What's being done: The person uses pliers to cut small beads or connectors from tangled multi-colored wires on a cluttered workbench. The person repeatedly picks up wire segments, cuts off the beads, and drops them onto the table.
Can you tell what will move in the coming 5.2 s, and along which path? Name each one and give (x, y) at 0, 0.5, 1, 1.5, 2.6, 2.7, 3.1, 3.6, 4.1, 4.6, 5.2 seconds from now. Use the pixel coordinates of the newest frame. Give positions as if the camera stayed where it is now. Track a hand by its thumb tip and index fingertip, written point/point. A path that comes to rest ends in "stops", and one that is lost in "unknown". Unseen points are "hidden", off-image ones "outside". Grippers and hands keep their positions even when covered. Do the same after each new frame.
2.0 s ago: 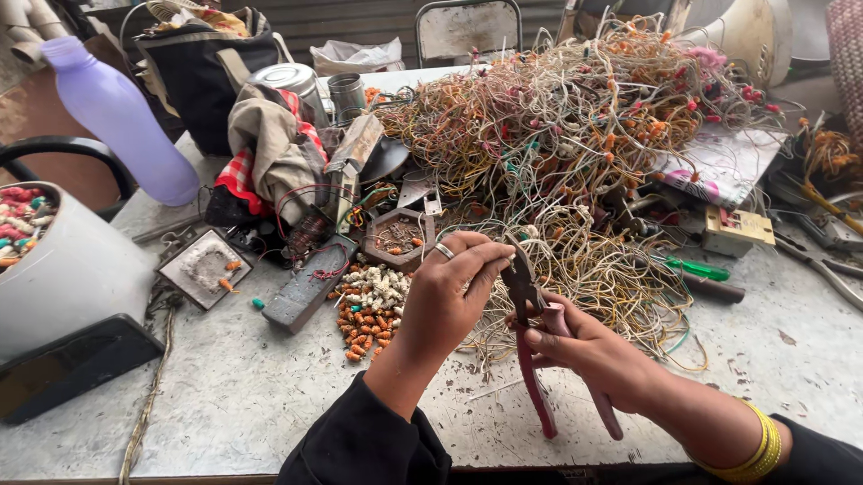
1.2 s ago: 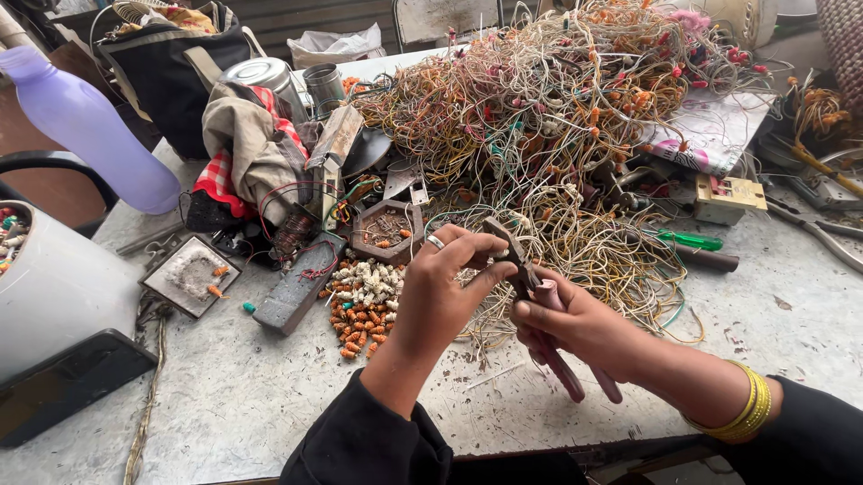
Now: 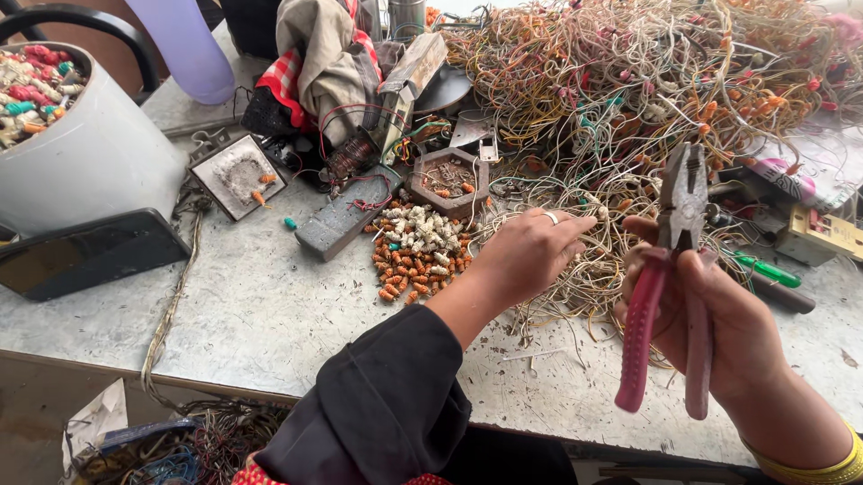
red-handled pliers: (676, 269) (646, 270) (603, 292) (611, 292) (604, 275) (600, 284) (605, 291) (587, 303) (589, 304) (594, 309) (596, 301)
small white bead connector: (600, 213) (534, 173) (547, 206) (550, 206) (588, 207) (593, 215) (586, 215) (543, 192) (565, 202) (587, 224) (602, 235)
left hand: (580, 247)/(592, 217) (522, 174)/(538, 162) (553, 205)/(529, 231) (548, 217)/(547, 193) (587, 231)/(591, 211) (592, 229)/(599, 208) (581, 221)/(584, 206) (532, 195)/(543, 179) (557, 215)/(564, 199) (575, 232)/(590, 214) (592, 241)/(606, 221)
right hand: (700, 260)/(633, 229) (660, 254)/(617, 236) (606, 272)/(588, 272) (611, 280)/(584, 249) (600, 279)/(575, 252) (601, 276)/(580, 241) (584, 282)/(574, 258) (577, 298)/(561, 281) (583, 302)/(575, 268) (590, 301)/(572, 269) (601, 298)/(578, 257)

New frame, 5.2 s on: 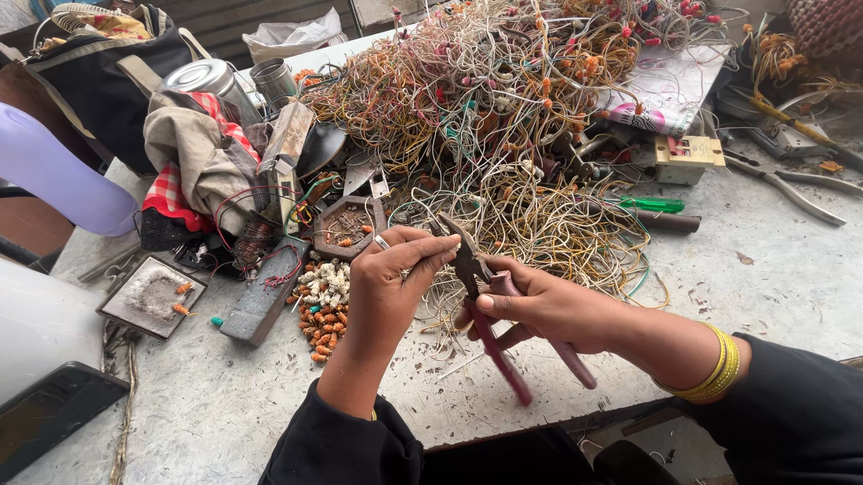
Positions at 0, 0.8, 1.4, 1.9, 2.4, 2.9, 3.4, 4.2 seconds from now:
red-handled pliers: (492, 299) (515, 277) (531, 253) (517, 271) (496, 302) (485, 312) (501, 295) (494, 287)
small white bead connector: (456, 247) (367, 219) hidden hidden hidden hidden hidden hidden
small white bead connector: hidden hidden hidden hidden (405, 219) (431, 222) (454, 245) (438, 243)
left hand: (451, 254)/(453, 233) (373, 223)/(366, 216) (429, 247)/(435, 229) (463, 286)/(471, 270) (398, 222)/(401, 209) (422, 238)/(425, 218) (448, 259)/(451, 240) (439, 251)/(434, 234)
right hand: (487, 297)/(470, 263) (503, 258)/(489, 264) (530, 227)/(501, 223) (518, 247)/(485, 250) (491, 279)/(468, 286) (485, 297)/(463, 284) (498, 300)/(479, 266) (482, 310)/(477, 274)

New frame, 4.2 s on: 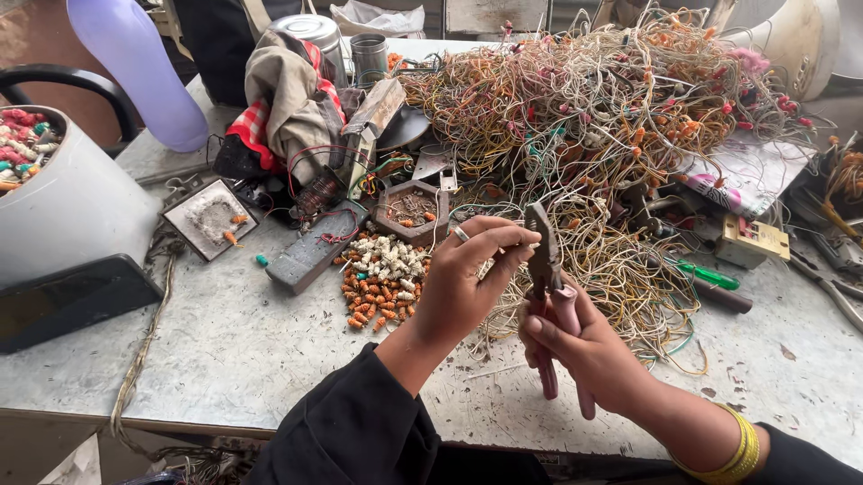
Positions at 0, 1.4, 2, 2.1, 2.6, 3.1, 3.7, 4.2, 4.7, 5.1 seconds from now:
red-handled pliers: (552, 303) (538, 316) (548, 316) (550, 313) (557, 306) (580, 295) (514, 362) (533, 338) (547, 314) (553, 311)
small white bead connector: (534, 244) (529, 241) (533, 246) (530, 246) (511, 216) hidden hidden hidden hidden hidden
small white bead connector: hidden hidden hidden hidden hidden hidden hidden (535, 206) (549, 226) (563, 237)
left hand: (531, 252)/(533, 234) (519, 249)/(520, 236) (532, 264)/(532, 237) (532, 258)/(531, 238) (509, 221)/(511, 211) (423, 227)/(415, 202) (518, 238)/(536, 222) (524, 211)/(530, 196) (536, 225)/(552, 209) (535, 244)/(570, 224)
right hand: (536, 321)/(535, 287) (549, 319)/(523, 293) (547, 321)/(532, 299) (545, 337)/(534, 297) (529, 326)/(524, 326) (571, 292)/(536, 279) (512, 372)/(472, 359) (537, 338)/(492, 328) (545, 313)/(509, 297) (549, 316)/(516, 293)

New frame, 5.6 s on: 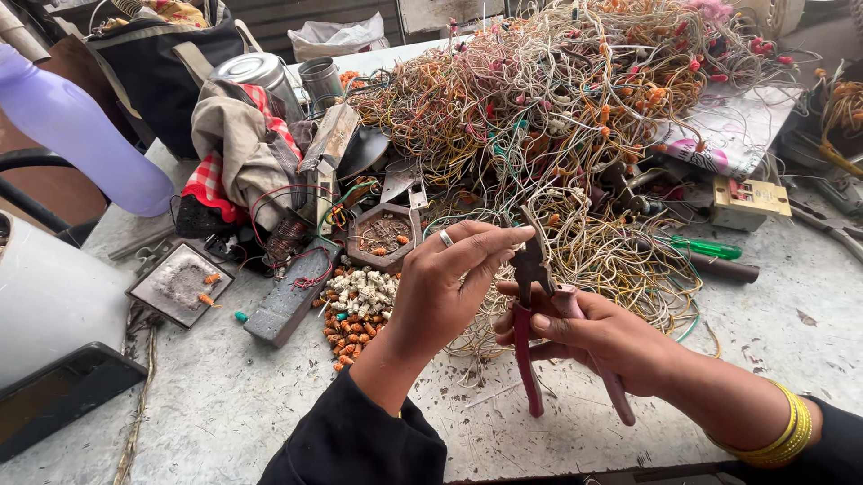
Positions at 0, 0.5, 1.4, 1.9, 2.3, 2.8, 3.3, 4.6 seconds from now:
red-handled pliers: (545, 309) (555, 303) (558, 302) (554, 312) (556, 314) (533, 334) (539, 315) (559, 320)
small white bead connector: (522, 244) (527, 246) (492, 239) (489, 227) (487, 219) (478, 218) (518, 244) (404, 193)
left hand: (509, 253)/(525, 229) (518, 252)/(529, 231) (492, 245)/(503, 207) (506, 250)/(518, 217) (480, 230)/(485, 212) (483, 225)/(485, 199) (517, 254)/(514, 232) (411, 198)/(406, 189)
right hand: (538, 317)/(504, 293) (536, 316)/(507, 287) (535, 314)/(510, 310) (547, 306)/(528, 314) (541, 311)/(513, 296) (532, 328)/(500, 312) (534, 309)/(504, 294) (544, 315)/(519, 313)

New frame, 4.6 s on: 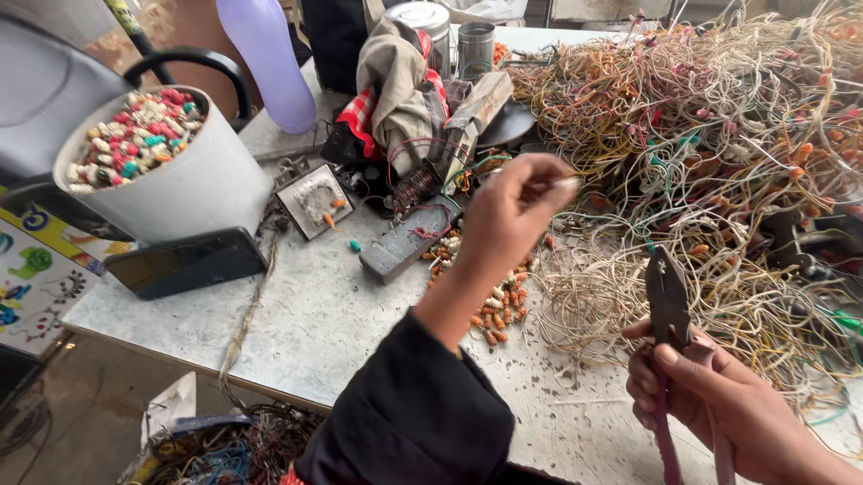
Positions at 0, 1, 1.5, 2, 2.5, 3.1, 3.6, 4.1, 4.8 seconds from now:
red-handled pliers: (678, 361) (670, 359) (673, 355) (703, 350) (739, 304) (680, 339) (675, 340) (680, 334) (757, 312)
small white bead connector: hidden hidden hidden hidden hidden (624, 227) (653, 235) (647, 241) (623, 220)
left hand: (575, 189)/(568, 179) (505, 268)/(506, 270) (505, 291)/(502, 281) (545, 240)/(542, 231) (591, 263)/(594, 256) (620, 230)/(629, 221) (653, 244)/(668, 221) (663, 254)/(671, 232) (630, 231)/(630, 207)
right hand: (664, 351)/(631, 339) (656, 348)/(632, 331) (657, 348)/(635, 331) (706, 339)/(664, 306) (740, 289)/(709, 284) (686, 322)/(646, 303) (684, 325)/(653, 306) (684, 322)/(653, 293) (761, 336)/(733, 279)

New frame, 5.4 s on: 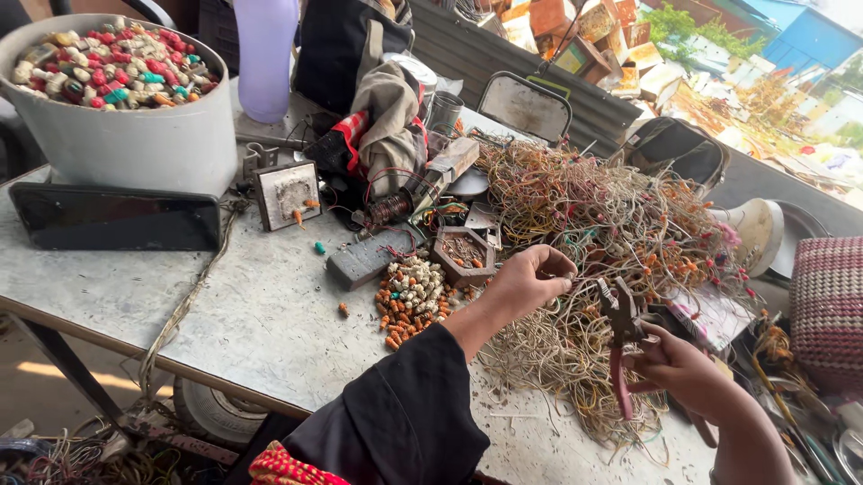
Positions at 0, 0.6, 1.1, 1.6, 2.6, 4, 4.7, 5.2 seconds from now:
red-handled pliers: (634, 348) (681, 346) (568, 379) (592, 373) (603, 366) (576, 374) (581, 372) (582, 370)
small white bead connector: (570, 278) (571, 271) (581, 269) (602, 302) (615, 305) (594, 296) (603, 301) (617, 305)
left hand: (570, 282)/(572, 268) (577, 279)/(580, 264) (580, 269)/(581, 258) (601, 302)/(602, 293) (608, 304)/(614, 296) (587, 295)/(596, 287) (598, 300)/(596, 288) (611, 308)/(617, 298)
right hand: (627, 358)/(621, 324) (678, 349)/(671, 302) (573, 376)/(545, 348) (598, 359)/(567, 329) (603, 350)/(570, 335) (575, 371)/(562, 346) (585, 365)/(573, 339) (587, 362)/(572, 342)

